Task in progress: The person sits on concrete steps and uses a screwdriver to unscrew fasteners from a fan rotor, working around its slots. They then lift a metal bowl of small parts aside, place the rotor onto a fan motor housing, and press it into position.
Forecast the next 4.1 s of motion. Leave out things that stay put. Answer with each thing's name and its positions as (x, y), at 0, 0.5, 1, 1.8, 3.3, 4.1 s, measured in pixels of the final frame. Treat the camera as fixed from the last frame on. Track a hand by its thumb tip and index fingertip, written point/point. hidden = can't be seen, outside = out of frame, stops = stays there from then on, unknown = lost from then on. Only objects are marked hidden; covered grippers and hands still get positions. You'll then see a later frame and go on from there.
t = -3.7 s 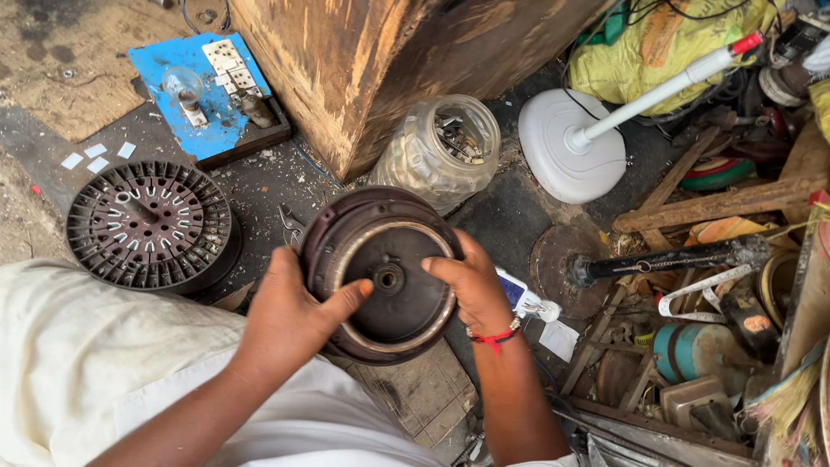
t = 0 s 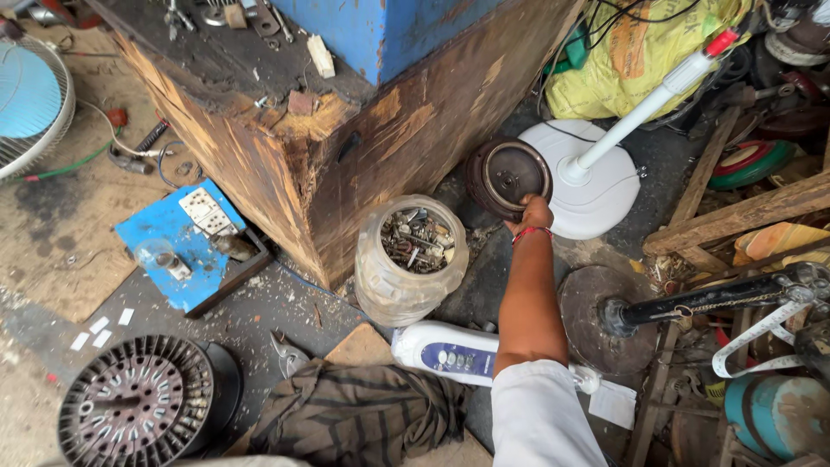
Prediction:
dark brown bowl-shaped metal motor cover: (510, 178) (481, 192) (483, 189) (418, 214) hidden hidden
slotted fan rotor on black base: (143, 401) (143, 401) (143, 401) (143, 401) (143, 401) (155, 339)
right hand: (522, 192)/(523, 191) (499, 205)/(500, 204) (504, 186)/(509, 194) (458, 207)/(467, 199) (229, 315)/(238, 295) (166, 305)/(184, 293)

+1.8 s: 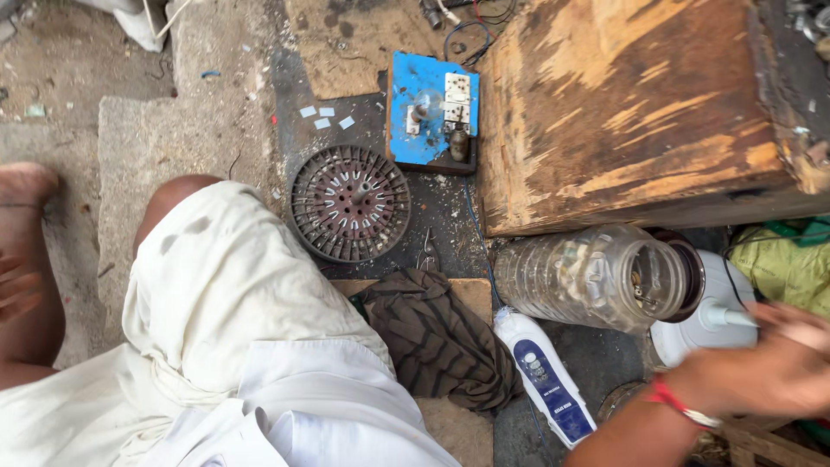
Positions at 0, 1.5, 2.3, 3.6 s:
slotted fan rotor on black base: (349, 204) (349, 204) (361, 164) (337, 60)
left hand: (31, 226)/(30, 219) (213, 250)/(213, 231) (322, 148)/(288, 122) (181, 352)/(183, 356)
right hand: (746, 305)/(742, 302) (427, 197)/(431, 184) (399, 151)/(401, 149) (410, 105)/(409, 109)

